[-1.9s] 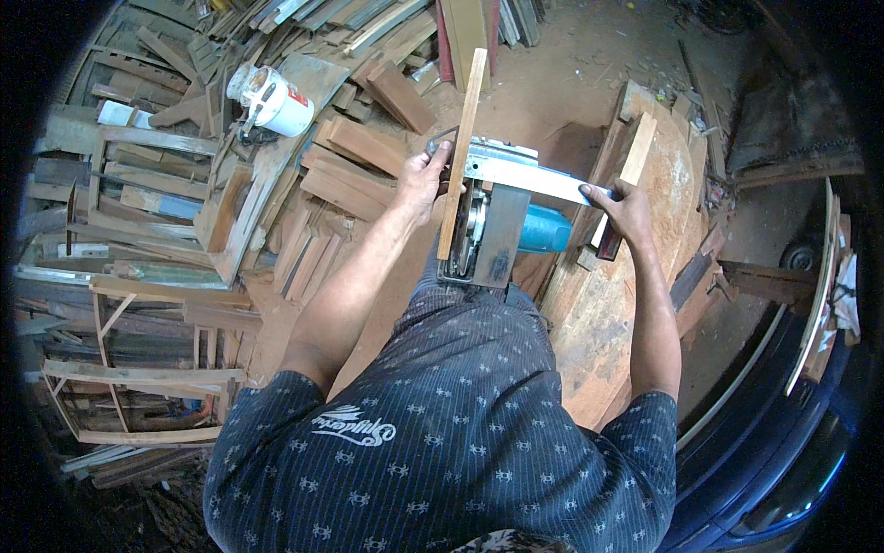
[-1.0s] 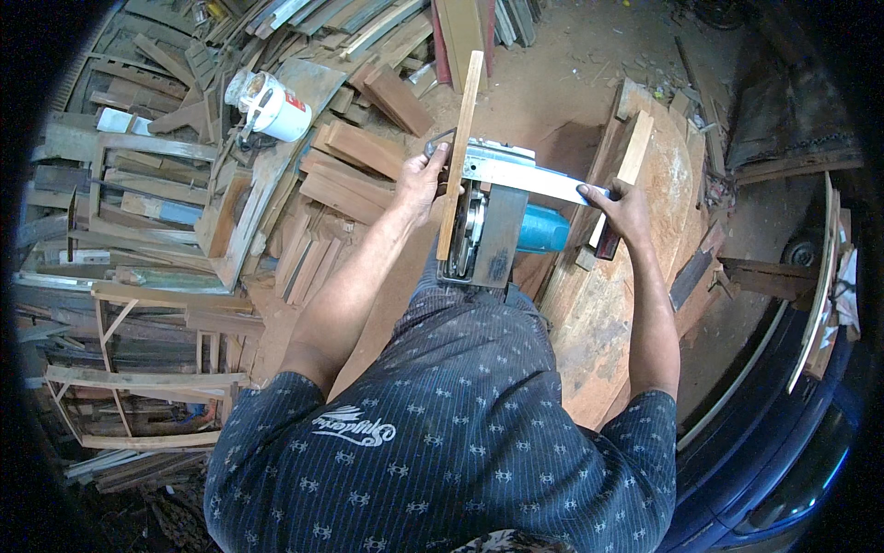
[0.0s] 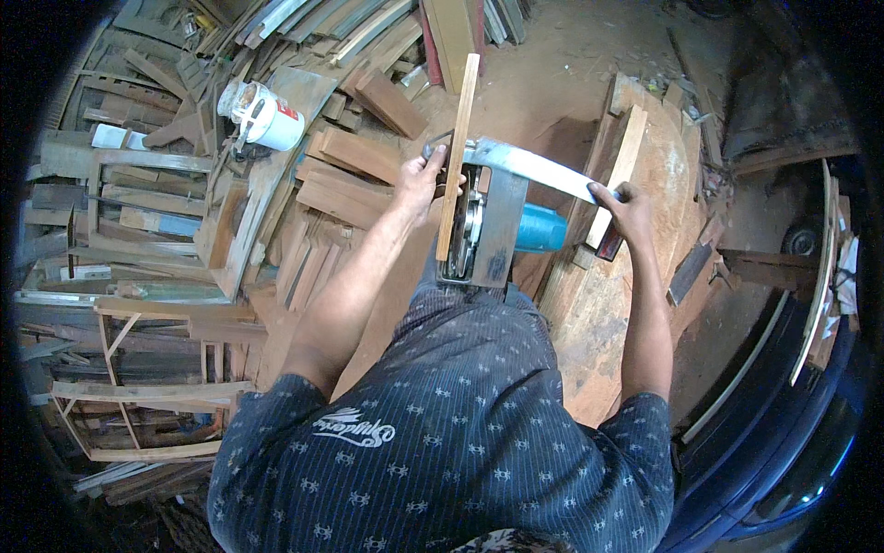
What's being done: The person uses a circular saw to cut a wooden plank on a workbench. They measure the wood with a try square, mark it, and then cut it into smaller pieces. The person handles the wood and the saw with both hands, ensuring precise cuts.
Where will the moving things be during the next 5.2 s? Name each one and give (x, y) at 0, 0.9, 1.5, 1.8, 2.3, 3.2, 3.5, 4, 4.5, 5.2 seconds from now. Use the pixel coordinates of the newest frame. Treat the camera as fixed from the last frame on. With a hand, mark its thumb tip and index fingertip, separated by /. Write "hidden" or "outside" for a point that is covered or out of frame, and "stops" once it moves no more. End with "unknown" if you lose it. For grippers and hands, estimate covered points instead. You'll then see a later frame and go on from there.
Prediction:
steel try square with red handle: (572, 182) (649, 273) (649, 273) (649, 273) (649, 273) (649, 273) (649, 273) (649, 273) (648, 270) (634, 162)
left hand: (441, 149)/(454, 160) (441, 144)/(456, 160) (423, 153)/(443, 166) (424, 158)/(442, 172) (431, 154)/(446, 167) (421, 158)/(440, 167) (419, 165)/(437, 171) (420, 163)/(438, 173) (408, 168)/(429, 179) (425, 162)/(442, 173)
right hand: (594, 187)/(614, 206) (556, 152)/(541, 148) (509, 163)/(488, 165) (514, 161)/(489, 162) (523, 169)/(502, 160) (511, 171)/(506, 185) (508, 166)/(495, 173) (583, 161)/(578, 176) (627, 293)/(637, 296) (655, 184)/(650, 192)

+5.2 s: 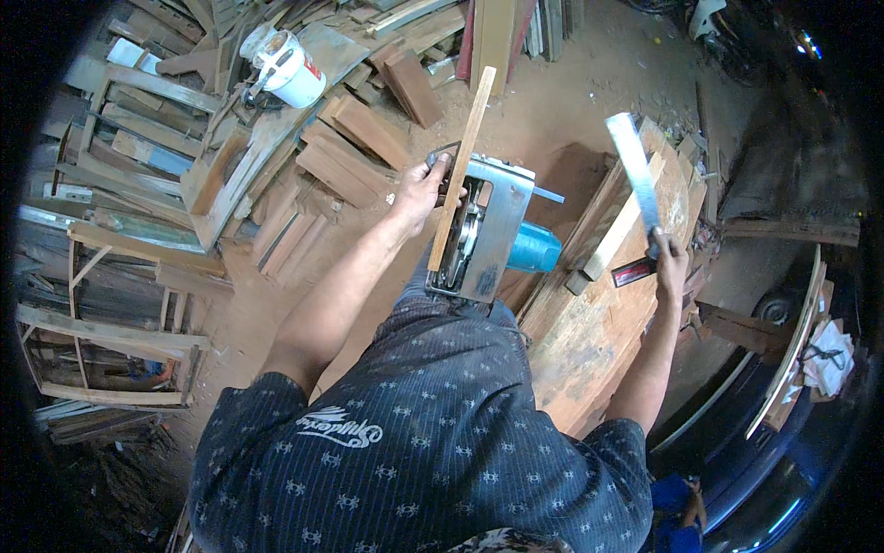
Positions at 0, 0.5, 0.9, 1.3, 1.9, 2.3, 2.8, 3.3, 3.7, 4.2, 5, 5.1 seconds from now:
teal circular saw with wooden guide fence: (493, 232) (489, 235) (489, 235) (488, 234) (491, 234) (493, 234) (497, 234) (507, 236) (514, 243) (510, 242) (532, 212) (479, 265)
steel try square with red handle: (646, 207) (559, 209) (558, 207) (558, 207) (559, 208) (562, 210) (582, 206) (613, 316) (641, 317) stops
left hand: (446, 156)/(459, 171) (441, 157)/(456, 169) (441, 155)/(456, 168) (440, 154)/(455, 168) (447, 152)/(460, 168) (451, 153)/(464, 167) (454, 152)/(468, 166) (463, 148)/(475, 166) (477, 148)/(487, 170) (468, 150)/(479, 170) (480, 159)/(494, 167) (454, 174)/(470, 178)
right hand: (658, 232)/(651, 237) (583, 216)/(596, 229) (579, 213)/(593, 226) (578, 211)/(592, 225) (579, 212)/(594, 227) (581, 214)/(594, 229) (600, 214)/(604, 227) (615, 323)/(620, 333) (569, 180)/(553, 182) (555, 190)/(528, 179) (553, 199)/(540, 189) (520, 220)/(511, 212)

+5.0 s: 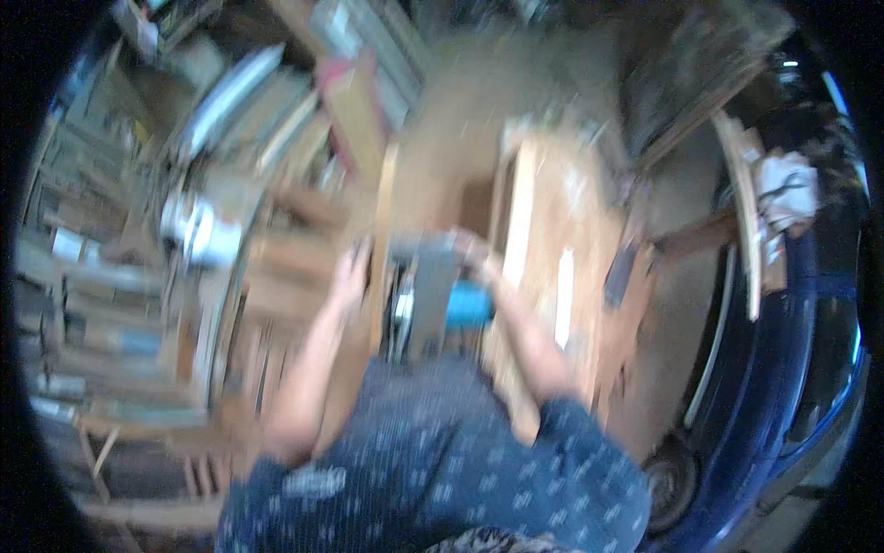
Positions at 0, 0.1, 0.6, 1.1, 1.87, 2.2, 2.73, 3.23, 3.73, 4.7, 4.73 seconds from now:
teal circular saw with wooden guide fence: (430, 297) (414, 359) (437, 332) (418, 332) (415, 333) (420, 333) (418, 334) (417, 334) (417, 330) stops
steel try square with red handle: (564, 312) (564, 312) (564, 312) (567, 329) (576, 288) (525, 257) (464, 287) (462, 285) (465, 282) stops
left hand: (367, 281)/(383, 281) (357, 301)/(373, 298) (380, 274)/(397, 284) (353, 286)/(370, 288) (353, 286)/(370, 293) (356, 286)/(373, 291) (354, 288)/(370, 292) (355, 288)/(370, 291) (357, 286)/(372, 289) (362, 279)/(378, 283) (362, 279)/(378, 283)
right hand: (440, 278)/(430, 276) (427, 309)/(419, 306) (465, 281)/(442, 277) (571, 344)/(582, 345) (578, 318)/(579, 315) (543, 272)/(544, 276) (482, 284)/(495, 284) (480, 279)/(494, 279) (482, 280)/(497, 281) stops

